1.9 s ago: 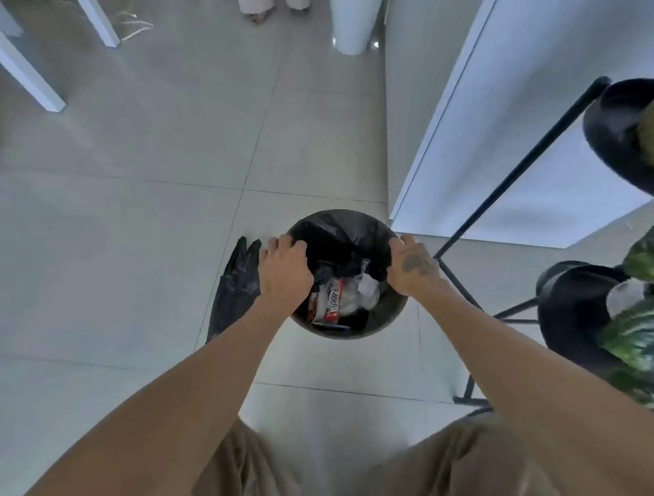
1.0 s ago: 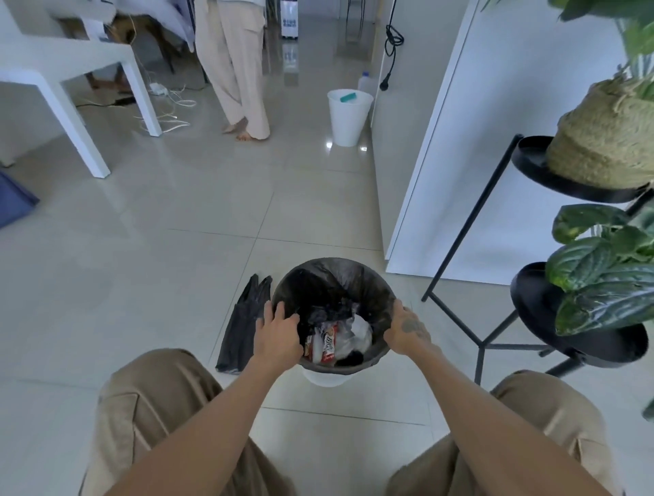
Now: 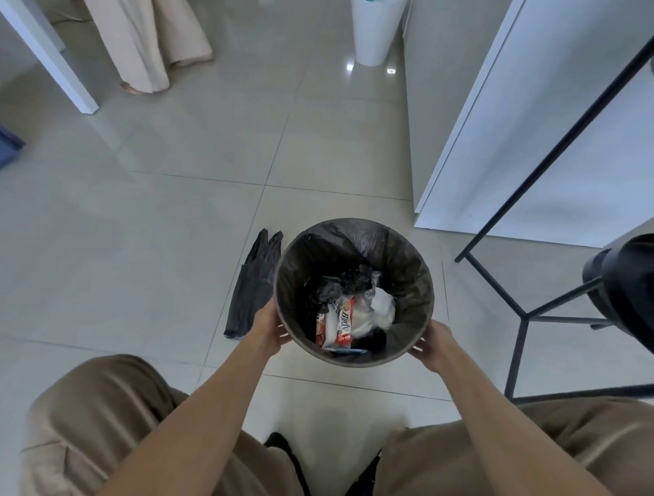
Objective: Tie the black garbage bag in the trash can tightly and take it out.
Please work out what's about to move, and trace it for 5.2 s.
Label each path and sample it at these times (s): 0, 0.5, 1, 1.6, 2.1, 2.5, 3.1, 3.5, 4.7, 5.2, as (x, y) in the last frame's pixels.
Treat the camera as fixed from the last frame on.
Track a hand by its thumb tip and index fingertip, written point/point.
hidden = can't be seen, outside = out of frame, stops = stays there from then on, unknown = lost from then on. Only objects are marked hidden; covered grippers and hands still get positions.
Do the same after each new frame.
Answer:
filled black garbage bag: (354, 292) (354, 292) (347, 305) (333, 309) (343, 316) (345, 328) (356, 324) stops
left hand: (285, 291)/(296, 304) (282, 263)/(278, 280) (271, 296)/(266, 293) (262, 263)/(258, 273) (253, 257)/(247, 260) (271, 214)/(272, 225) (344, 210)/(357, 146) (341, 216)/(356, 160) (375, 229)/(366, 187) (336, 258)/(359, 242)
right hand: (413, 326)/(407, 323) (444, 290)/(441, 294) (419, 261)/(411, 268) (408, 220)/(395, 216) (435, 252)/(427, 253) (443, 230)/(439, 233) (409, 220)/(413, 188) (406, 218)/(404, 202) (395, 226)/(395, 225) (410, 209)/(425, 207)

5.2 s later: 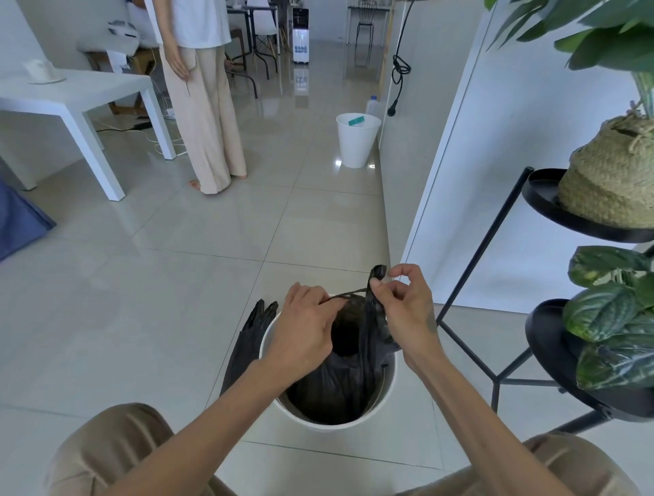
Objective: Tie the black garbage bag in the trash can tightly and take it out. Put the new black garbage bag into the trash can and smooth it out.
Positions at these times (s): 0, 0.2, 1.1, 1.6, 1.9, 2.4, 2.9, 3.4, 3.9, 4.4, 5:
filled black garbage bag: (337, 366) (346, 366) (331, 368) (333, 358) (330, 335) (319, 355) (328, 360) (355, 352) (446, 451) (426, 449) (419, 458)
left hand: (323, 315)/(340, 303) (327, 321)/(339, 288) (333, 319)/(330, 333) (309, 286)/(310, 306) (274, 252)/(277, 267) (246, 282)/(240, 300) (234, 294)/(224, 311) (336, 316)/(310, 299) (437, 427)/(423, 405) (411, 438)/(414, 437) (425, 426)/(422, 433)
right hand: (373, 278)/(384, 277) (366, 281)/(365, 288) (366, 318)/(362, 316) (397, 269)/(390, 285) (397, 255)/(389, 246) (401, 287)/(395, 284) (427, 322)/(427, 318) (397, 335)/(423, 306) (496, 436)/(506, 434) (459, 461)/(461, 431) (459, 446)/(460, 425)

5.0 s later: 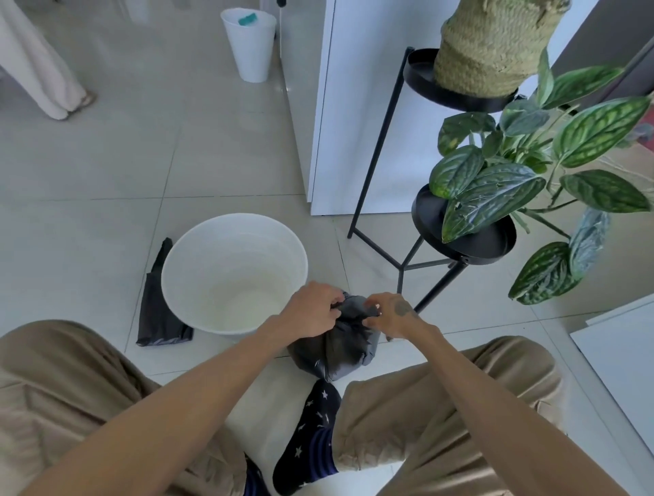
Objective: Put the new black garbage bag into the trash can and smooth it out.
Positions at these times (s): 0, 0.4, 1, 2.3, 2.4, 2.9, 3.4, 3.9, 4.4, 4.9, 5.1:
filled black garbage bag: (335, 340) (318, 332) stops
new empty black garbage bag: (156, 305) (156, 305) (156, 305) (153, 292) (141, 285) (85, 192) (200, 226) (175, 210) (182, 225) (154, 263) (160, 266)
left hand: (332, 309)/(328, 315) (264, 268)/(268, 262) (129, 266)/(137, 282) (160, 323)/(149, 328) (156, 313)/(141, 318) (115, 243)/(92, 241) (212, 274)/(200, 249) (200, 218)/(203, 223) (196, 215)/(206, 229) (138, 238)/(148, 234) (140, 231)/(148, 226)
right hand: (364, 320)/(366, 305) (320, 279)/(321, 264) (291, 254)/(294, 229) (283, 259)/(286, 227) (288, 262)/(286, 228) (265, 259)/(282, 230) (225, 218)/(219, 213) (203, 256)/(195, 231) (221, 252)/(201, 242) (246, 273)/(243, 240) (232, 302)/(255, 294)

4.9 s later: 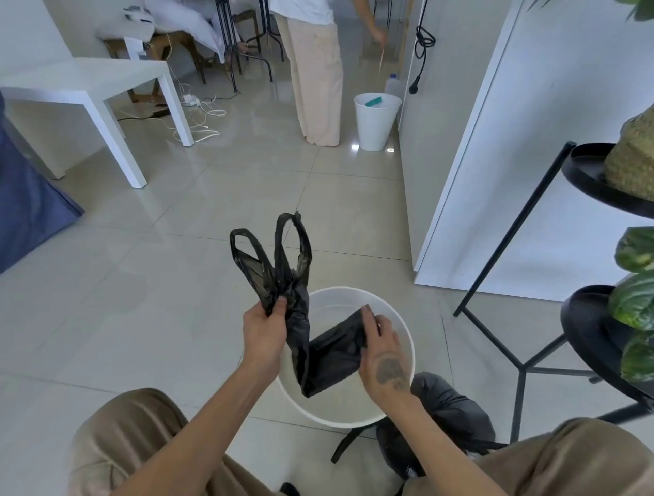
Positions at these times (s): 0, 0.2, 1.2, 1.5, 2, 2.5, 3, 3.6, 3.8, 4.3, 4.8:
new empty black garbage bag: (297, 327) (299, 328) (341, 331) (343, 330) (359, 328) (372, 324) (377, 322) (387, 330) (384, 331) (392, 343) (365, 335)
left hand: (284, 297)/(292, 296) (287, 292)/(294, 290) (312, 289)/(307, 291) (308, 286)/(287, 277) (318, 313)/(312, 267) (329, 304)/(316, 248) (358, 255)/(330, 243) (369, 294)/(353, 264) (367, 301)/(355, 282) (379, 291)/(375, 296) (317, 298)/(315, 308)
right hand: (364, 346)/(365, 311) (344, 371)/(363, 365) (389, 320)/(386, 314) (400, 313)/(397, 299) (411, 318)/(407, 299) (418, 323)/(415, 304) (420, 335)/(416, 319) (439, 347)/(435, 326) (434, 342)/(431, 325) (449, 358)/(445, 338) (422, 314)/(423, 301)

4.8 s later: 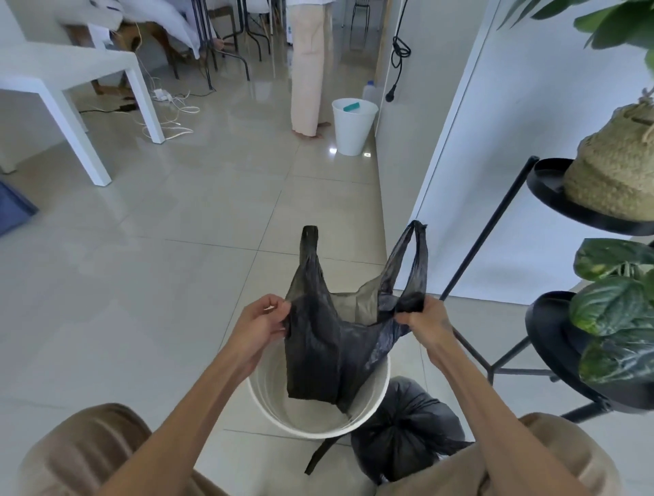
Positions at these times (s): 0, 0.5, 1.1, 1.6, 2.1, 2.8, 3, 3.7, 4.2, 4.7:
new empty black garbage bag: (339, 343) (314, 355) (330, 346) (342, 360) (329, 346) (320, 351) (316, 361) (323, 358) (308, 371) (315, 365)
left hand: (291, 306)/(289, 316) (290, 377)/(281, 354) (248, 298)/(273, 324) (328, 352)/(352, 334) (273, 353)/(276, 317) (246, 350)/(233, 341) (273, 323)/(267, 318) (287, 328)/(297, 320) (300, 351)/(279, 332) (264, 355)/(272, 338)
right hand: (395, 321)/(396, 307) (342, 326)/(338, 331) (358, 355)/(351, 348) (355, 346)/(351, 335) (395, 359)/(380, 331) (401, 343)/(373, 306) (395, 334)/(364, 304) (391, 345)/(373, 310) (315, 336)/(332, 319) (372, 391)/(337, 351)

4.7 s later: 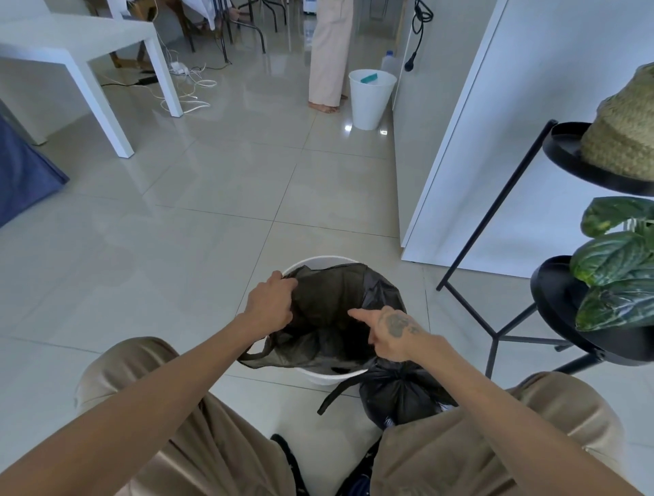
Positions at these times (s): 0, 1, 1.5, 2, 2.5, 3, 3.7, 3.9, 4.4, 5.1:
new empty black garbage bag: (329, 317) (340, 318) (329, 319) (334, 323) (341, 316) (335, 316) (333, 298) (331, 298) (331, 305) (329, 305)
left hand: (283, 306)/(289, 292) (286, 323)/(306, 271) (273, 307)/(289, 254) (273, 315)/(296, 266) (279, 297)/(300, 262) (301, 283)/(305, 254) (310, 268)/(300, 248) (310, 263)/(301, 249) (289, 277)/(286, 276) (289, 316)/(283, 324)
right hand: (381, 341)/(349, 306) (399, 259)/(401, 240) (354, 381)/(354, 353) (345, 324)/(385, 341) (338, 367)/(318, 348) (356, 299)/(359, 273) (358, 273)/(357, 250) (355, 268)/(355, 258) (390, 276)/(385, 279) (384, 333)/(371, 316)

